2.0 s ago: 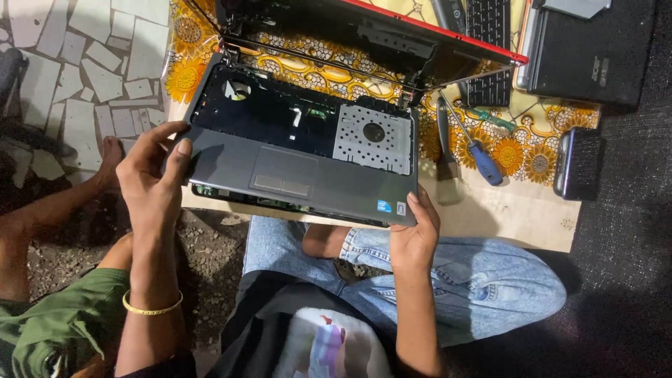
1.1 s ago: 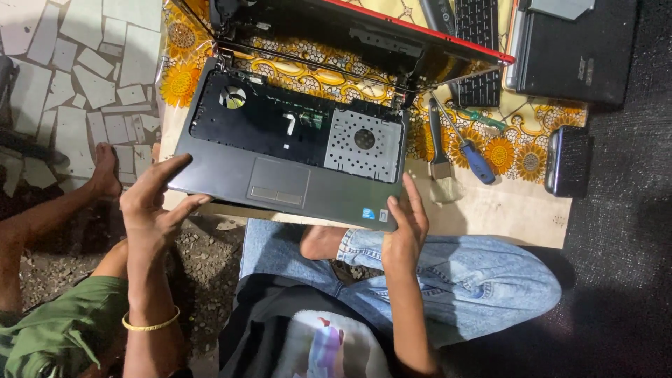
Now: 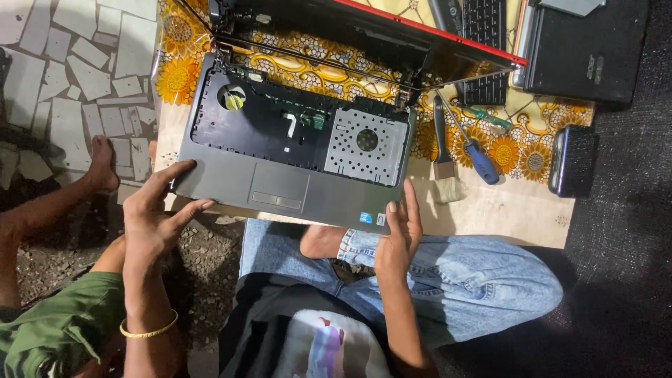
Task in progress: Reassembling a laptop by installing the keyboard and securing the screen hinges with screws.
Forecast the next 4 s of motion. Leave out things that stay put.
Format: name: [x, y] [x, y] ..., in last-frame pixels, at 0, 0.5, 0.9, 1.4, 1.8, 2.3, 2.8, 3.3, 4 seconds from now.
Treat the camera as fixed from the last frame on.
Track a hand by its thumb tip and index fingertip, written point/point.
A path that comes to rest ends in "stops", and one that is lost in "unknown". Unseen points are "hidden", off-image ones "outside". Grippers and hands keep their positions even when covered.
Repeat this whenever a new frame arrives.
left hand: [212, 203]/[189, 161] [214, 201]/[187, 160] [210, 196]/[179, 154] [222, 201]/[200, 167] [225, 200]/[201, 167] [222, 196]/[200, 168] [211, 199]/[202, 177] [217, 201]/[205, 179] [220, 203]/[204, 183]
right hand: [393, 209]/[410, 190] [404, 199]/[418, 178] [394, 203]/[415, 177] [384, 199]/[404, 179] [386, 198]/[406, 177] [378, 206]/[402, 180] [383, 203]/[408, 178] [381, 204]/[403, 179] [380, 208]/[403, 181]

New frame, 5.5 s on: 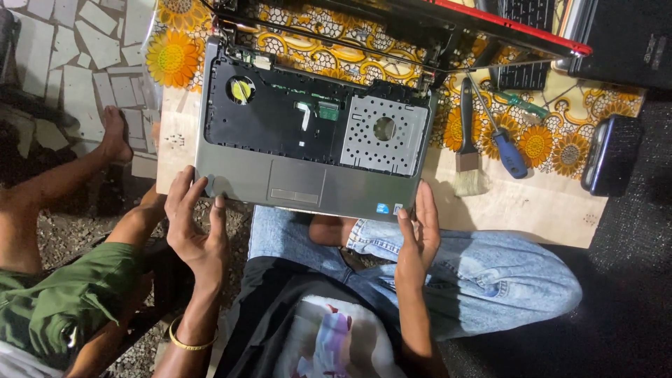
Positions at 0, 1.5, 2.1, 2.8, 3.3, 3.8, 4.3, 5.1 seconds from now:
left hand: [220, 197]/[204, 177] [315, 207]/[299, 166] [292, 204]/[253, 137] [332, 203]/[311, 139] [245, 86]/[210, 34] [245, 83]/[210, 31] [351, 161]/[329, 98] [359, 164]/[351, 110]
right hand: [400, 211]/[428, 185] [347, 201]/[401, 161] [341, 212]/[401, 163] [348, 161]/[376, 119] [348, 161]/[369, 120] [385, 128]/[436, 94] [385, 129]/[433, 94] [354, 136]/[389, 94]

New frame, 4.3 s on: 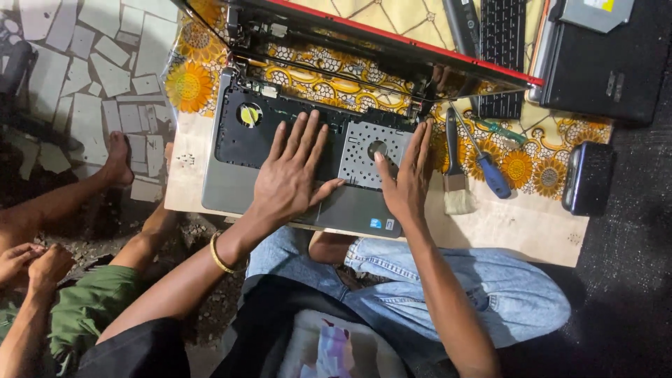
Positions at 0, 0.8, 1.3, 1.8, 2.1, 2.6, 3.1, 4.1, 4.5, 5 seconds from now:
left hand: [346, 182]/[327, 126] [353, 185]/[346, 137] [373, 224]/[371, 167] [284, 146]/[246, 98] [283, 150]/[245, 101] [281, 147]/[245, 99] [234, 160]/[233, 149] [242, 203]/[244, 198] [248, 184]/[252, 181] [255, 180]/[256, 178]
right hand: [377, 154]/[419, 123] [349, 159]/[380, 123] [407, 154]/[403, 129] [377, 154]/[389, 130] [423, 170]/[415, 166] [452, 180]/[442, 178] [388, 235]/[404, 222] [413, 235]/[408, 228] [418, 229]/[413, 223] [416, 228]/[410, 224]

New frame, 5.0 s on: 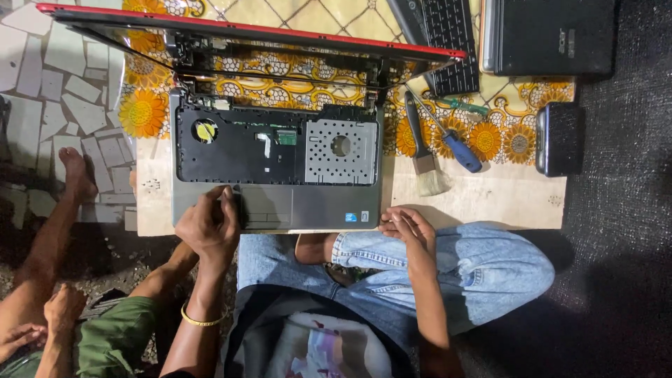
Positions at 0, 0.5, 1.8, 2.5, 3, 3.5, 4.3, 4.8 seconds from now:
right hand: [395, 213]/[389, 210] [397, 214]/[391, 210] [444, 89]/[414, 104] [474, 29]/[471, 10] [317, 281]/[314, 262] [543, 136]/[507, 151] outside outside

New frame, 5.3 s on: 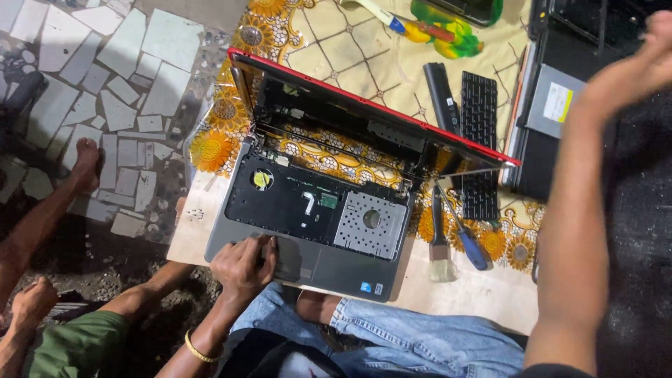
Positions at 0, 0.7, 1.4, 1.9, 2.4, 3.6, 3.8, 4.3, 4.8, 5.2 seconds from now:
thin black plastic hinge cover strip: [482, 77] [489, 111] [488, 133] [496, 136] [508, 115] [474, 132] [476, 131] [476, 131] [478, 145] [472, 132]
left hand: [272, 239]/[267, 245] [367, 110]/[342, 87] [363, 99]/[351, 83] [368, 110]/[341, 87] [336, 77]/[369, 103] [368, 106]/[352, 92] [368, 107]/[353, 93] [345, 100]/[317, 89] [390, 126]/[341, 110] [430, 141]/[389, 114]
right hand: [671, 33]/[641, 40] [455, 161]/[496, 119] [466, 140]/[478, 138] [457, 152]/[481, 144] [453, 159]/[483, 140] [466, 146]/[482, 152] [466, 147]/[481, 153] [466, 150]/[480, 156] stops

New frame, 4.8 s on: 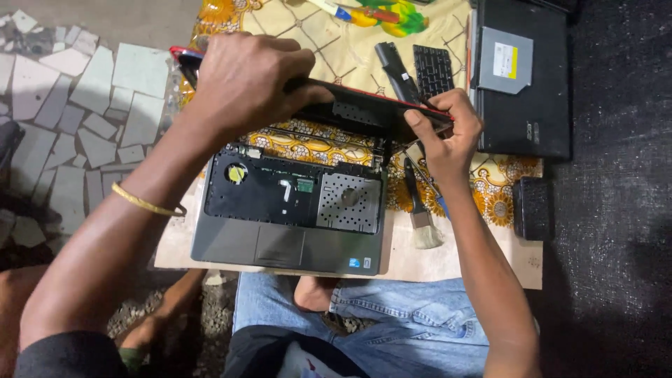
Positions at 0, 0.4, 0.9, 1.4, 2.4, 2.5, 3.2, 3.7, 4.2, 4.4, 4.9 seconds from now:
thin black plastic hinge cover strip: [428, 104] [419, 93] [419, 90] [422, 93] [421, 73] [421, 66] [532, 160] [453, 254] [383, 214] stops
left hand: [337, 93]/[289, 86] [378, 103]/[336, 84] [333, 97]/[319, 77] [326, 90]/[284, 72] [244, 56]/[208, 41] unknown
right hand: [413, 110]/[428, 114] [415, 108]/[430, 115] [421, 107]/[431, 111] [401, 107]/[433, 114] [405, 98]/[435, 106] [409, 99]/[437, 105] [517, 176]/[506, 164] [443, 251]/[447, 243] [372, 221]/[387, 206] stops

